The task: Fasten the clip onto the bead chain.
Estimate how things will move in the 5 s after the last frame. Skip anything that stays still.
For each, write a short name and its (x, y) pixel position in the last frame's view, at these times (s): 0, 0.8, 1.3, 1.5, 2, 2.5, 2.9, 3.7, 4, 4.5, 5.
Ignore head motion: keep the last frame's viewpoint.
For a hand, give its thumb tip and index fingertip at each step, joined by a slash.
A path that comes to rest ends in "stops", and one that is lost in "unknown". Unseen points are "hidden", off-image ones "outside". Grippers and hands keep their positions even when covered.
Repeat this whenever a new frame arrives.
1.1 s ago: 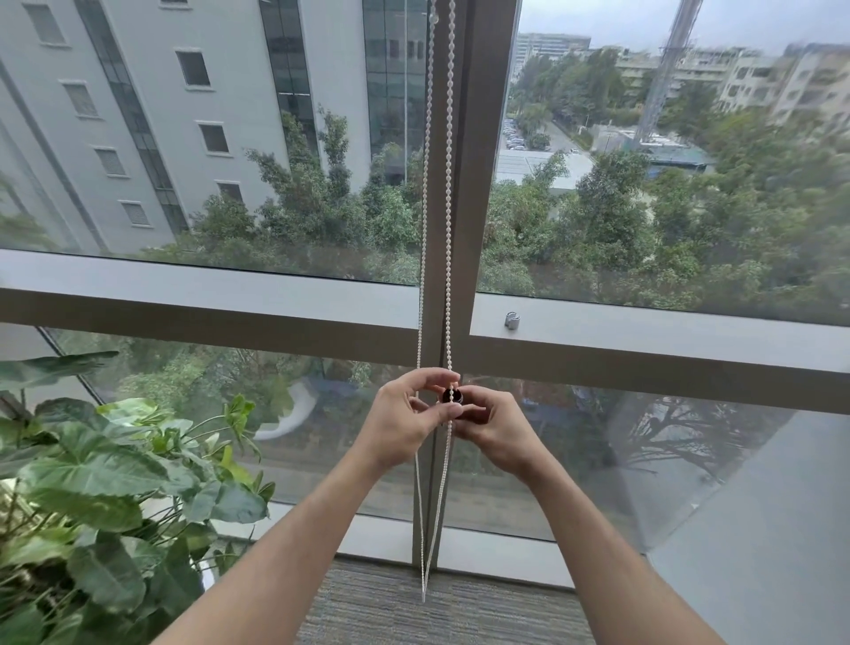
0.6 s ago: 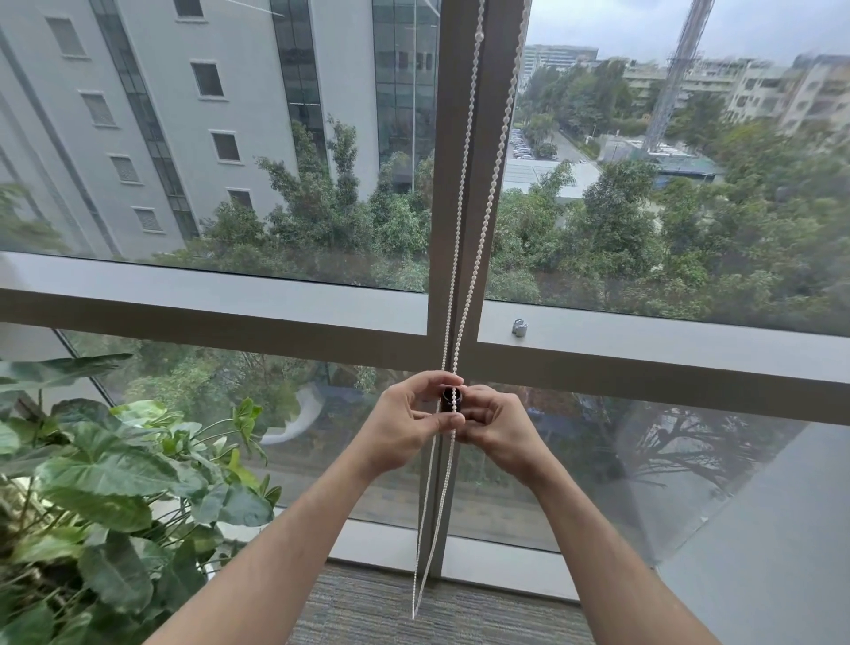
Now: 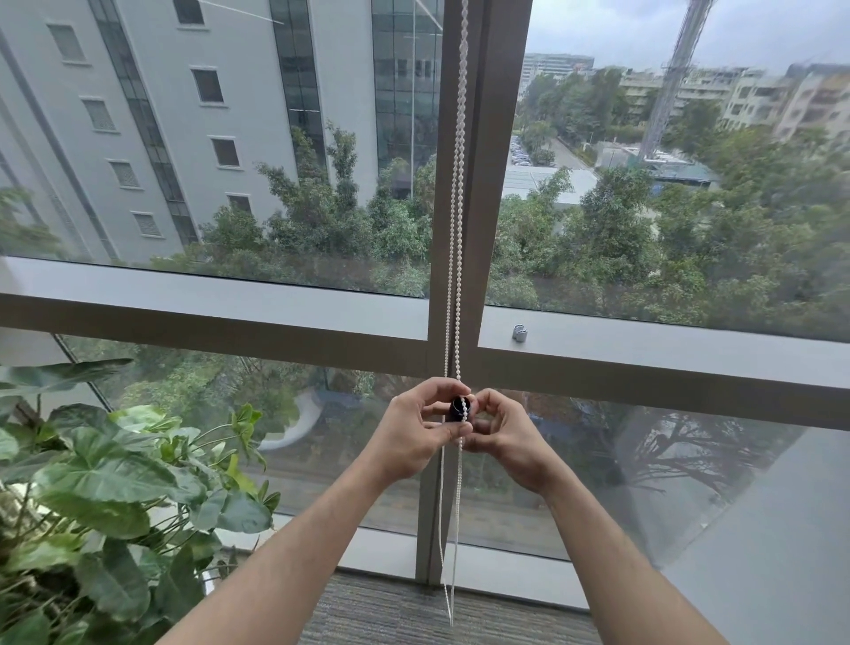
black chain weight body: (458, 408) (446, 402) (443, 408) (443, 407) (442, 403) (447, 401) (445, 406) (448, 412) (448, 417) (448, 425) (446, 434)
small grey clip: (519, 334) (519, 334) (517, 332) (515, 327) (465, 350) (460, 371) (444, 386) (443, 391) (442, 396) (436, 408) (437, 421)
left hand: (470, 427)/(469, 393) (460, 419)/(456, 387) (456, 424)/(454, 390) (456, 423)/(454, 388) (456, 418)/(453, 382) (459, 420)/(455, 384) (460, 420)/(455, 383) (461, 425)/(460, 387) (462, 427)/(462, 389) (461, 431)/(465, 390) (461, 436)/(463, 408)
right hand: (455, 445)/(472, 418) (514, 336)/(542, 325) (513, 339)/(518, 335) (512, 330)/(515, 335) (467, 372)/(466, 351) (464, 394)/(468, 365) (465, 395)/(450, 388) (470, 398)/(444, 392) (466, 406)/(443, 399) (460, 405)/(444, 399) (460, 413)/(444, 405)

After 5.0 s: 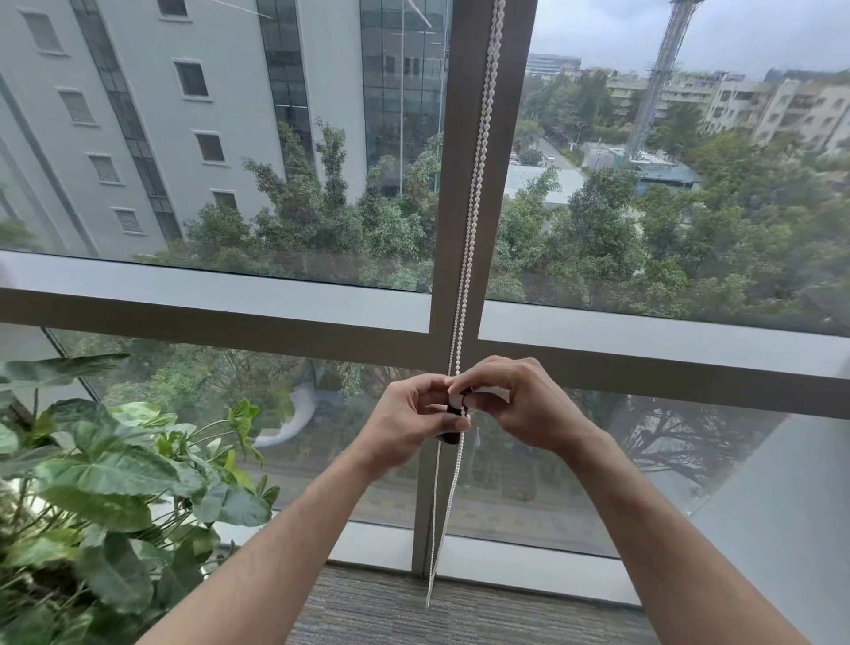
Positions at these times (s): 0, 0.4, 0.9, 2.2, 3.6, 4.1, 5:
white bead chain loop: (461, 323) (459, 323) (459, 330) (456, 355) (440, 459) (428, 496) (429, 526)
black chain weight body: (453, 420) (456, 423) (459, 431) (466, 474) (439, 581) (438, 606) (426, 627)
small grey clip: (457, 399) (461, 402) (463, 412) (450, 471) (431, 571) (434, 597) (426, 620)
left hand: (467, 422)/(468, 395) (471, 426)/(461, 378) (472, 435)/(465, 395) (459, 448)/(457, 449) (441, 525)/(444, 516) (434, 555)/(434, 548) (426, 578)/(425, 572)
right hand: (467, 399)/(451, 391) (464, 401)/(453, 385) (462, 414)/(460, 387) (466, 469)/(457, 460) (431, 591)/(434, 573) (430, 613)/(435, 597) (421, 633)/(425, 620)

